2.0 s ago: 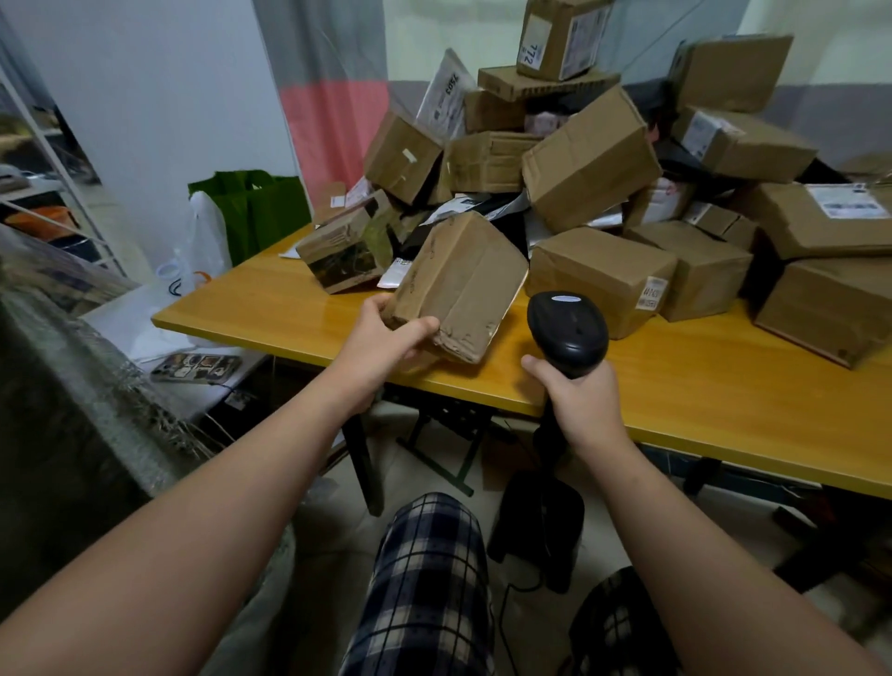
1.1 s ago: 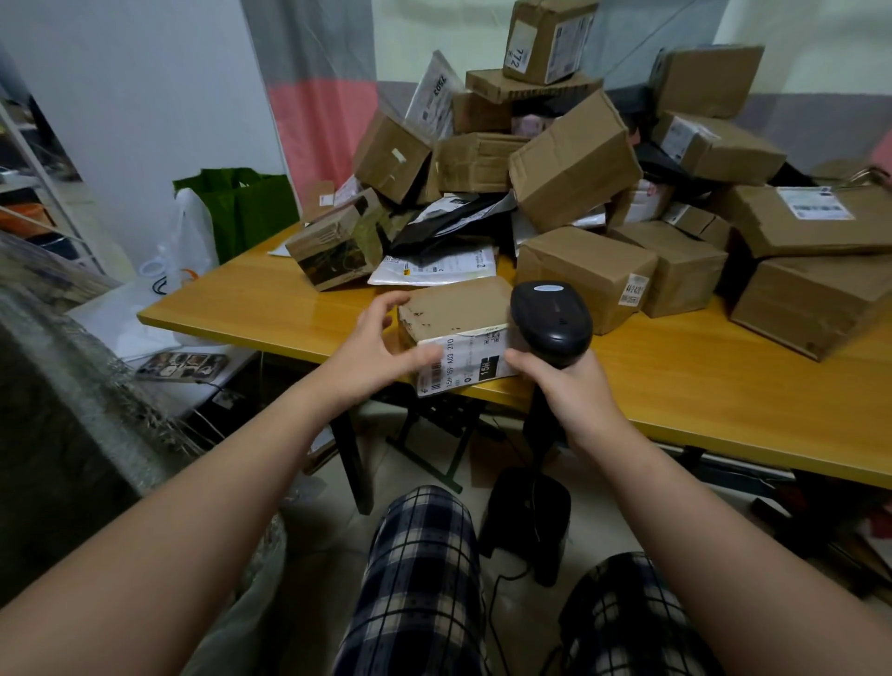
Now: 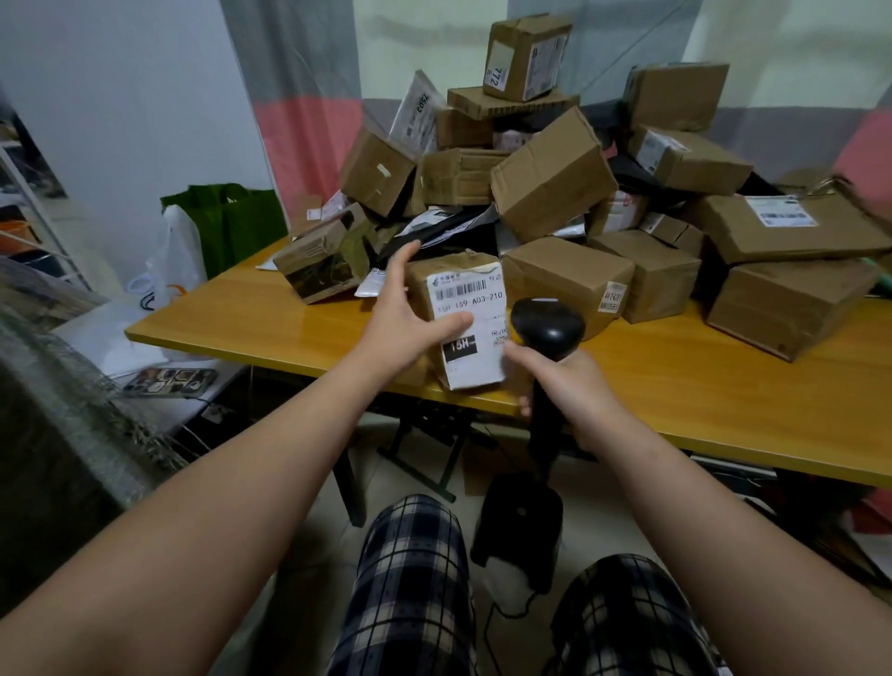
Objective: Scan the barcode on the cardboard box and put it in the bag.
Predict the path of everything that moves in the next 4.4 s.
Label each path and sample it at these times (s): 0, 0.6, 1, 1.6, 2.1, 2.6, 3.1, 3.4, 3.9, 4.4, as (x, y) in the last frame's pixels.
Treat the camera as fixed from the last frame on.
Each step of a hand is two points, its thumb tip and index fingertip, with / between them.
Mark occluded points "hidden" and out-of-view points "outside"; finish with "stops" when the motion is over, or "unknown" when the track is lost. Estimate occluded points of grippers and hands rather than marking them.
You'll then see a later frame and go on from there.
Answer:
black handheld barcode scanner: (546, 339) (540, 343) (542, 341) (440, 344) (168, 456) (154, 493) (63, 618) (111, 583) (307, 385) (576, 285)
small worn cardboard box with white label: (459, 319) (447, 306) (448, 306) (349, 306) (7, 534) (64, 534) outside outside hidden hidden
left hand: (463, 322)/(417, 250) (454, 303)/(418, 251) (454, 299)/(418, 247) (374, 330)/(310, 270) (57, 553)/outside (84, 531)/(12, 532) outside outside (204, 442)/(174, 403) (480, 325)/(460, 285)
right hand: (500, 341)/(507, 340) (508, 360)/(516, 364) (511, 361)/(517, 378) (413, 380)/(421, 369) (161, 499)/(162, 461) (141, 538)/(137, 502) (64, 668)/(74, 612) (118, 623)/(124, 585) (282, 422)/(298, 389) (537, 297)/(548, 299)

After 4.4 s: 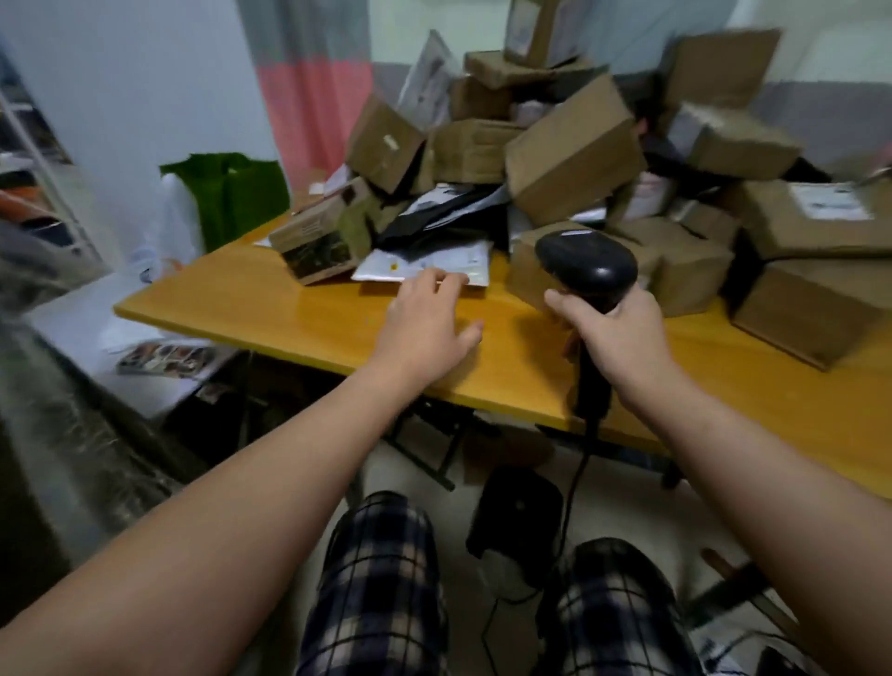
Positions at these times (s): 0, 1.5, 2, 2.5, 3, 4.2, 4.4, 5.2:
black handheld barcode scanner: (590, 279) (635, 324) (646, 323) (637, 332) (600, 309) (613, 255) (485, 242) (131, 463)
cardboard box with blue handwriting on label: (574, 152) (512, 314) (524, 341) (526, 325) (542, 313) (484, 275) (389, 254) outside
left hand: (481, 318)/(461, 274) (560, 333)/(481, 278) (463, 277)/(459, 286) (504, 308)/(474, 296) (500, 314)/(473, 284) (477, 291)/(422, 252) (402, 284)/(333, 237) outside
right hand: (544, 291)/(557, 293) (590, 323)/(583, 326) (599, 325)/(600, 312) (591, 331)/(602, 310) (548, 337)/(575, 297) (567, 274)/(577, 302) (444, 271)/(462, 286) (123, 510)/(128, 474)

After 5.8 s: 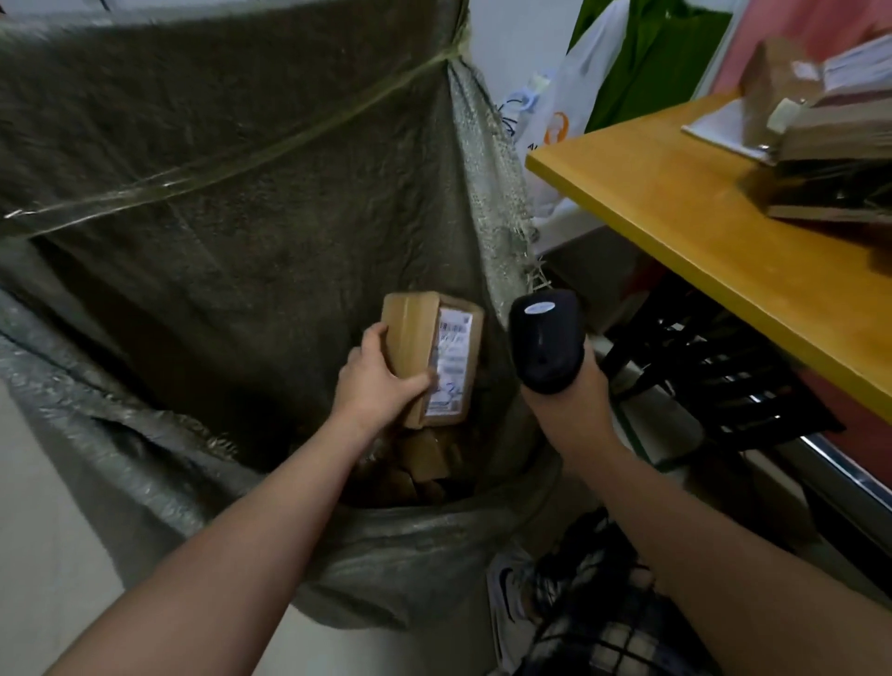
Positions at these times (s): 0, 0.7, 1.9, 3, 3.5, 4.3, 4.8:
black handheld barcode scanner: (546, 342) (663, 327) hidden hidden hidden hidden hidden
cardboard box with blue handwriting on label: (432, 357) (381, 395) stops
left hand: (436, 374)/(387, 322) (536, 334)/(515, 274) outside outside outside outside outside
right hand: (517, 374)/(541, 330) (621, 357)/(664, 306) unknown

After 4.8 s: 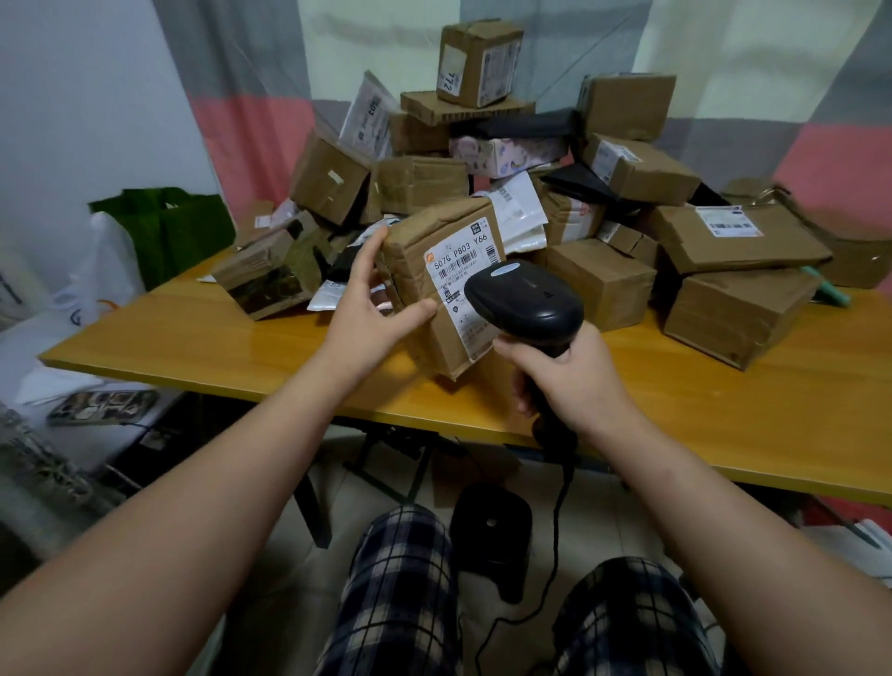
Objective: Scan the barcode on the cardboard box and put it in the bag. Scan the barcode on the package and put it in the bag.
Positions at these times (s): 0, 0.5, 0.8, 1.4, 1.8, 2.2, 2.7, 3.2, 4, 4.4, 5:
black handheld barcode scanner: (530, 314) (195, 432) (47, 535) outside (87, 557) (288, 377) (500, 281) (497, 254) (536, 294) (542, 308) (562, 250)
cardboard box with orange-marked shipping label: (446, 286) (19, 477) outside outside hidden hidden hidden hidden hidden hidden hidden
black plastic mailer labeled 122: (351, 251) (351, 251) (351, 251) (351, 251) (351, 251) (351, 251) (351, 251) (385, 239) (446, 313) (457, 353) (482, 308)
light gray plastic mailer labeled 060: hidden hidden hidden hidden hidden hidden (423, 231) (415, 241) (487, 328) (488, 357) (488, 357)
black plastic mailer labeled 060: (399, 263) (399, 263) (399, 263) (399, 263) (399, 263) (399, 263) (399, 263) (395, 274) (384, 303) (381, 334) (381, 334)
white plastic mailer: (332, 295) (332, 295) (332, 295) (332, 295) (332, 295) (332, 295) (332, 295) (409, 256) (466, 369) (446, 373) (378, 384)
left hand: (436, 302)/(387, 223) (74, 518)/outside outside outside outside (216, 439)/(186, 383) (405, 331)/(388, 249) (384, 262)/(396, 252) (477, 337)/(461, 319) (455, 326)/(409, 300) (471, 277)/(492, 265)
right hand: (493, 341)/(503, 339) (177, 492)/(182, 457) (38, 591)/(35, 535) outside (71, 602)/(103, 566) (263, 408)/(279, 390) (469, 288)/(481, 299) (469, 256)/(479, 262) (502, 303)/(510, 298) (509, 317)/(518, 319) (506, 291)/(571, 224)

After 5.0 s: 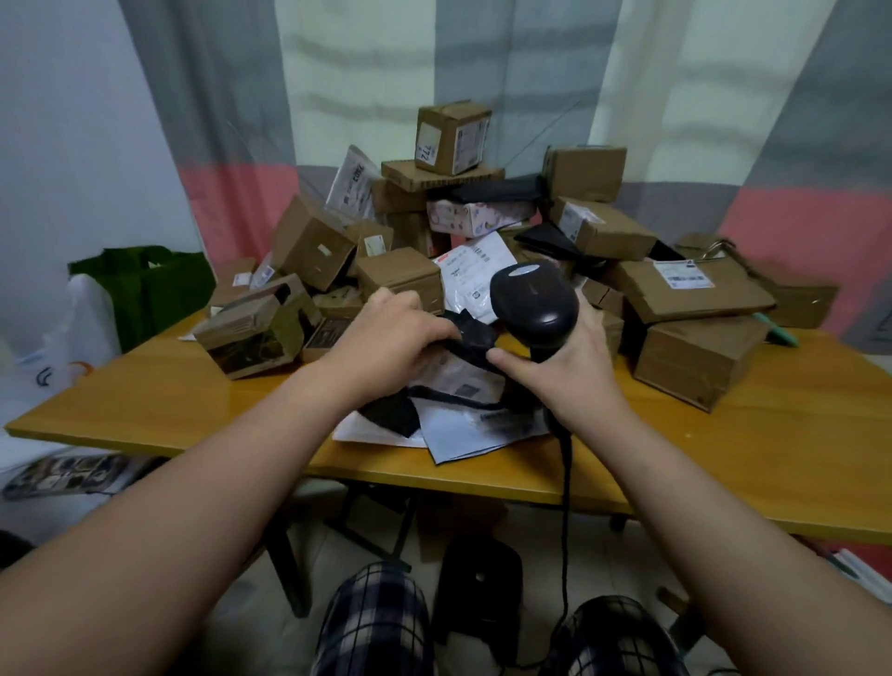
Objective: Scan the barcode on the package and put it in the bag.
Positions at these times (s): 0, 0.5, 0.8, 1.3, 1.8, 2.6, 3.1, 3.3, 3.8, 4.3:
black handheld barcode scanner: (534, 311) (588, 335) (579, 352) (542, 367) (539, 376) (274, 425) outside outside outside (257, 454)
black plastic mailer labeled 122: (463, 365) (498, 334) (480, 343) (463, 354) (459, 352) (176, 372) outside outside hidden hidden
left hand: (451, 337)/(470, 325) (463, 325)/(381, 274) (458, 367)/(461, 360) (443, 365)/(445, 357) (441, 358)/(435, 349) (158, 435)/(151, 459) outside outside outside (194, 500)/(192, 487)
right hand: (485, 351)/(540, 287) (526, 368)/(544, 345) (520, 375)/(535, 355) (506, 382)/(518, 404) (504, 390)/(516, 422) (248, 474)/(260, 441) outside outside outside (227, 494)/(244, 457)

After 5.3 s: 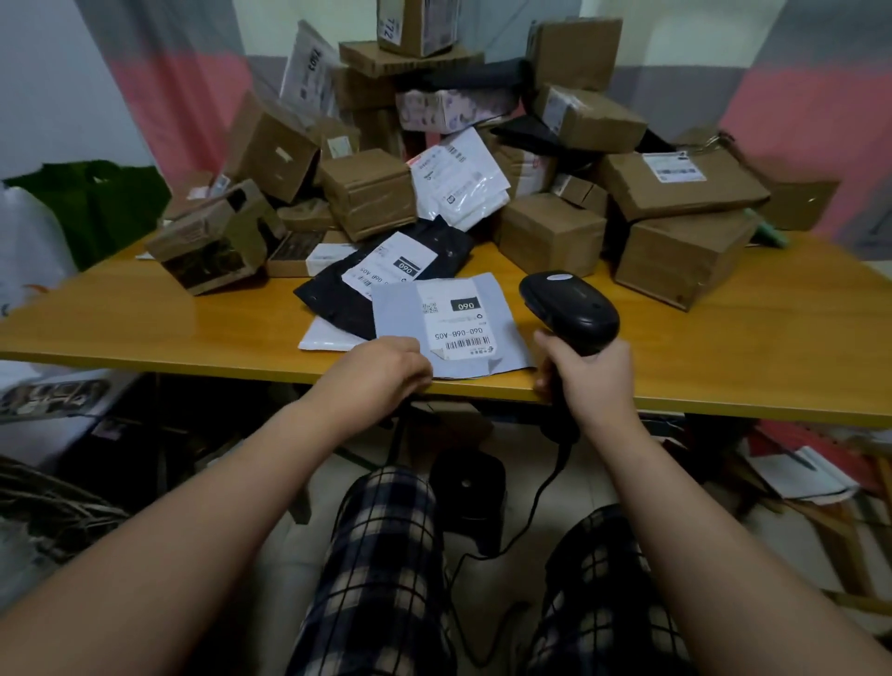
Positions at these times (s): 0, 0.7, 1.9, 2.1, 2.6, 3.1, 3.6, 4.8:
black handheld barcode scanner: (571, 319) (580, 314) (544, 288) (515, 290) (508, 315) (395, 308) (1, 482) (213, 372)
light gray plastic mailer labeled 060: (450, 326) (461, 312) (451, 269) (432, 272) (433, 275) (294, 274) outside outside
left hand: (429, 375)/(426, 374) (449, 303)/(397, 269) (400, 263)/(404, 279) (393, 281)/(398, 290) (393, 284)/(392, 300) (235, 301)/(240, 315) outside (118, 441)/(108, 426)
right hand: (537, 331)/(544, 352) (547, 324)/(547, 345) (506, 311)/(517, 324) (478, 312)/(490, 324) (473, 334)/(482, 346) (365, 349)/(382, 347) outside/(5, 473) (190, 412)/(201, 383)

